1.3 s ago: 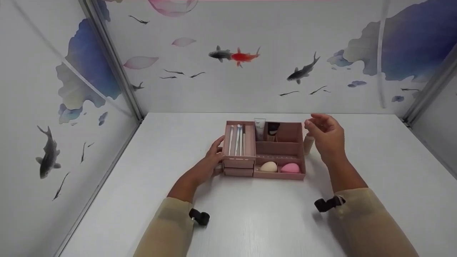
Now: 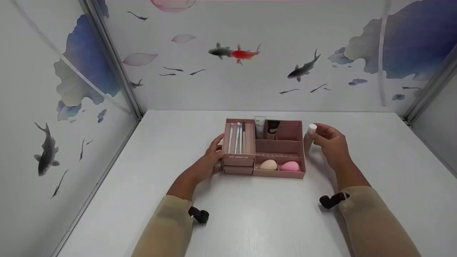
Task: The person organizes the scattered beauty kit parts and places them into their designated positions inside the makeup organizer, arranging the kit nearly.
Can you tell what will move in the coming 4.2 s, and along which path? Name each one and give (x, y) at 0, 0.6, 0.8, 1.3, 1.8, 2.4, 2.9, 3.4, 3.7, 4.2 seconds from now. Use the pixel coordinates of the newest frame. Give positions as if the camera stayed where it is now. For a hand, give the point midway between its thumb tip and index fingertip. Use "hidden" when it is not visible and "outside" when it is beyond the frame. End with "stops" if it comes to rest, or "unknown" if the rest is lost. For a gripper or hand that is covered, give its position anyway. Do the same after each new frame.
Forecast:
beige foundation bottle with white cap: (309, 138) (312, 132) (313, 130) (314, 125) (301, 128) (292, 125) (291, 132) stops
right hand: (312, 129) (316, 121) (318, 118) (320, 112) (306, 115) (296, 116) (294, 125) (293, 129) (294, 127) (302, 126)

